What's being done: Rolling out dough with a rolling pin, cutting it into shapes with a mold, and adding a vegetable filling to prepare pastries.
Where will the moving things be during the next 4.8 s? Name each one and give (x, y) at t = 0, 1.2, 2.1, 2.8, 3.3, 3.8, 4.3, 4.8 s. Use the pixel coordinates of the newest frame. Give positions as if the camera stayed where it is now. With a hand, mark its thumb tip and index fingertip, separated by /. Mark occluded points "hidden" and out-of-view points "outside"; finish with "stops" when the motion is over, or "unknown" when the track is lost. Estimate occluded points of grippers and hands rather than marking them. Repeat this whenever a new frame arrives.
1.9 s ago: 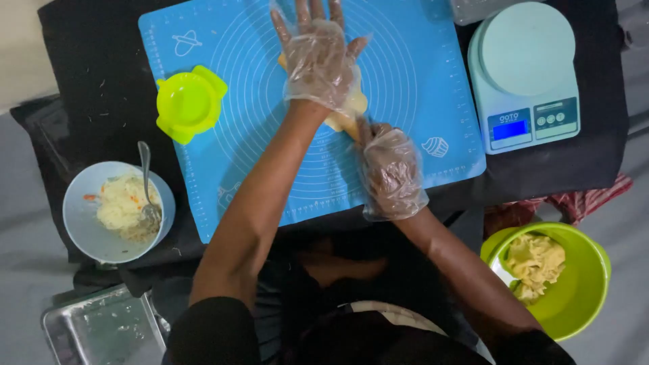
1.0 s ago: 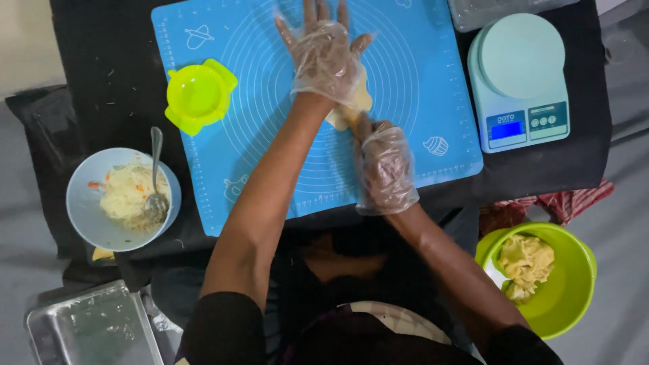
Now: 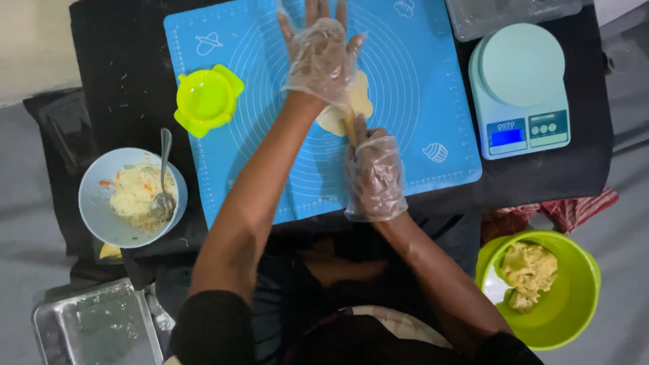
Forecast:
wooden rolling pin: (347, 115) (339, 116) (343, 112) (348, 99) (346, 96) (360, 116) (359, 139) (354, 104)
left hand: (365, 34)/outside (369, 43)/(345, 5) (369, 36)/outside (315, 51)/outside (313, 83)/(302, 47) (322, 123)/(302, 78) (326, 160)/(313, 117) (327, 107)/(307, 68)
right hand: (353, 126)/(358, 146) (334, 131)/(345, 130) (326, 134)/(325, 127) (377, 107)/(371, 118) (359, 84)/(381, 105) (360, 110)/(378, 127) (377, 129)/(391, 144) (373, 98)/(384, 111)

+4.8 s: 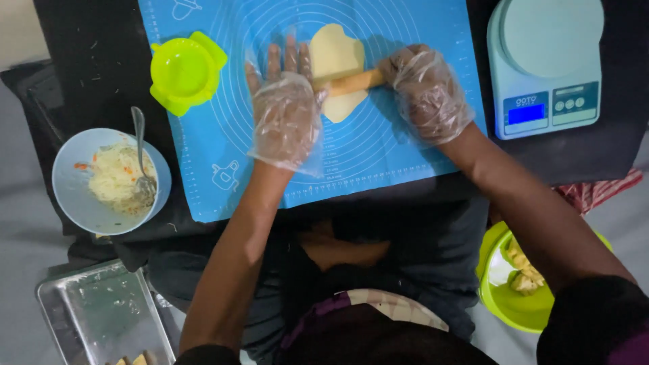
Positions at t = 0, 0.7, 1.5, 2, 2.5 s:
wooden rolling pin: (355, 82) (366, 118) (347, 123) (362, 81) (358, 69)
left hand: (324, 86)/(301, 42) (335, 137)/(313, 94) (323, 159)/(308, 115) (321, 121)/(301, 77) (332, 99)/(303, 46)
right hand: (376, 76)/(388, 90) (395, 113)/(401, 123) (380, 132)/(381, 137) (392, 81)/(408, 93) (334, 34)/outside

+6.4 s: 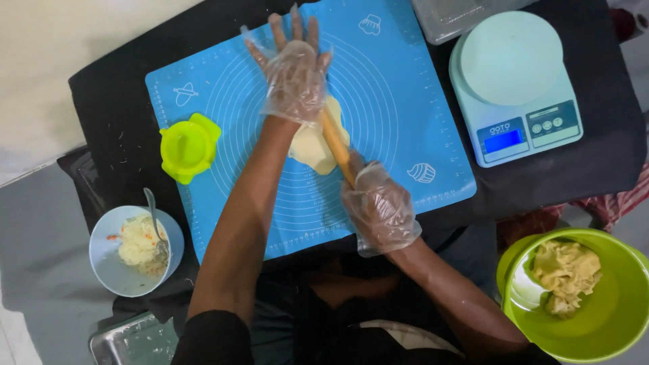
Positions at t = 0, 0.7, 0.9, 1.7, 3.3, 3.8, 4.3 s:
wooden rolling pin: (334, 140) (354, 134) (335, 158) (364, 145) (352, 163) (333, 153) (326, 162)
left hand: (330, 51)/(313, 14) (369, 47)/(376, 12) (351, 90)/(347, 45) (378, 57)/(369, 8) (391, 97)/(377, 49) (352, 85)/(344, 40) (349, 98)/(332, 51)
right hand: (343, 163)/(355, 174) (366, 173)/(363, 154) (342, 182)/(367, 187) (360, 191)/(370, 168) (367, 185)/(384, 197) (363, 185)/(350, 200) (341, 177)/(344, 206)

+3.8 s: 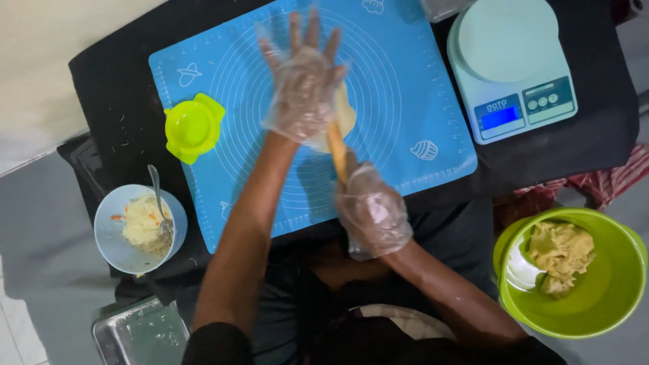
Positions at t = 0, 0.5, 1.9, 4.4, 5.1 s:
wooden rolling pin: (335, 137) (327, 148) (371, 108) (369, 112) (355, 62)
left hand: (354, 69)/(347, 23) (351, 82)/(333, 35) (321, 132)/(311, 90) (289, 144)/(291, 98) (316, 85)/(288, 42)
right hand: (364, 170)/(351, 184) (342, 163)/(345, 192) (354, 99)/(363, 109) (337, 100)/(350, 108) (315, 57)/(338, 70)

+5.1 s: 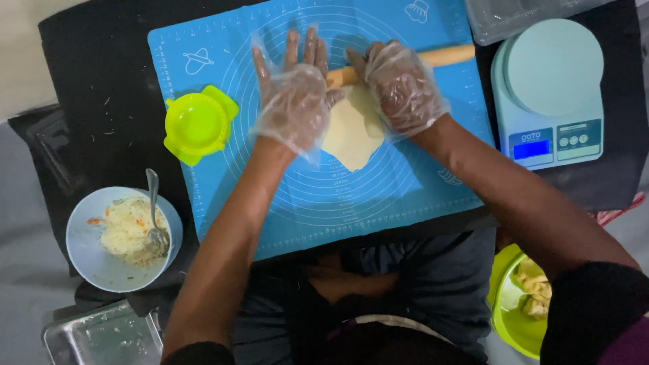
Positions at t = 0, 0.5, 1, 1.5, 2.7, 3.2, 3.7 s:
wooden rolling pin: (390, 68) (400, 65) (361, 115) (392, 115) (385, 166) (362, 167) (386, 147)
left hand: (346, 87)/(320, 35) (318, 37)/outside (365, 49)/(351, 6) (435, 30)/outside (384, 49)/(408, 22) (421, 92)/(407, 38) (372, 95)/(373, 62)
right hand: (347, 56)/(370, 74) (376, 39)/(416, 50) (409, 122)/(426, 123) (399, 148)/(413, 142) (392, 201)/(402, 209) (369, 193)/(384, 218) (418, 195)/(394, 185)

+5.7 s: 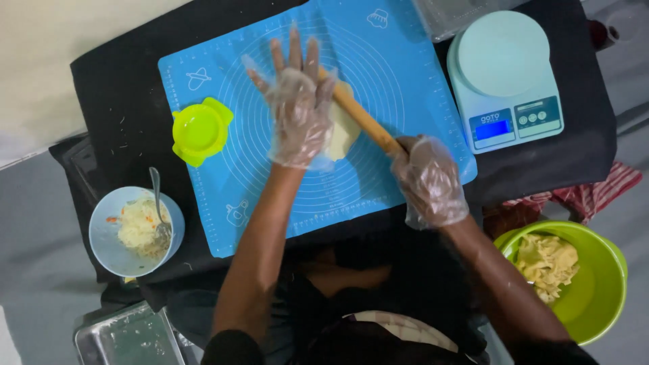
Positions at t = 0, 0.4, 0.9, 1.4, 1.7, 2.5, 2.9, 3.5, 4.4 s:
wooden rolling pin: (370, 125) (366, 115) (361, 86) (378, 73) (376, 74) (393, 70) stops
lime green dumpling mold: (201, 131) (201, 131) (201, 131) (203, 122) (229, 137) (293, 183) stops
left hand: (335, 75)/(317, 40) (325, 127)/(326, 85) (342, 73)/(322, 29) (234, 122)/(166, 100) (259, 138)/(195, 134) (307, 82)/(305, 70) (322, 73)/(328, 63) (328, 70)/(333, 68) (330, 81)/(335, 80)
right hand: (390, 150)/(394, 144) (379, 119)/(387, 117) (390, 80)/(406, 90) (398, 90)/(396, 85) (389, 96)/(388, 86) (354, 96)/(355, 75) (345, 77)/(350, 69) (348, 81)/(351, 77) (349, 83)/(347, 84)

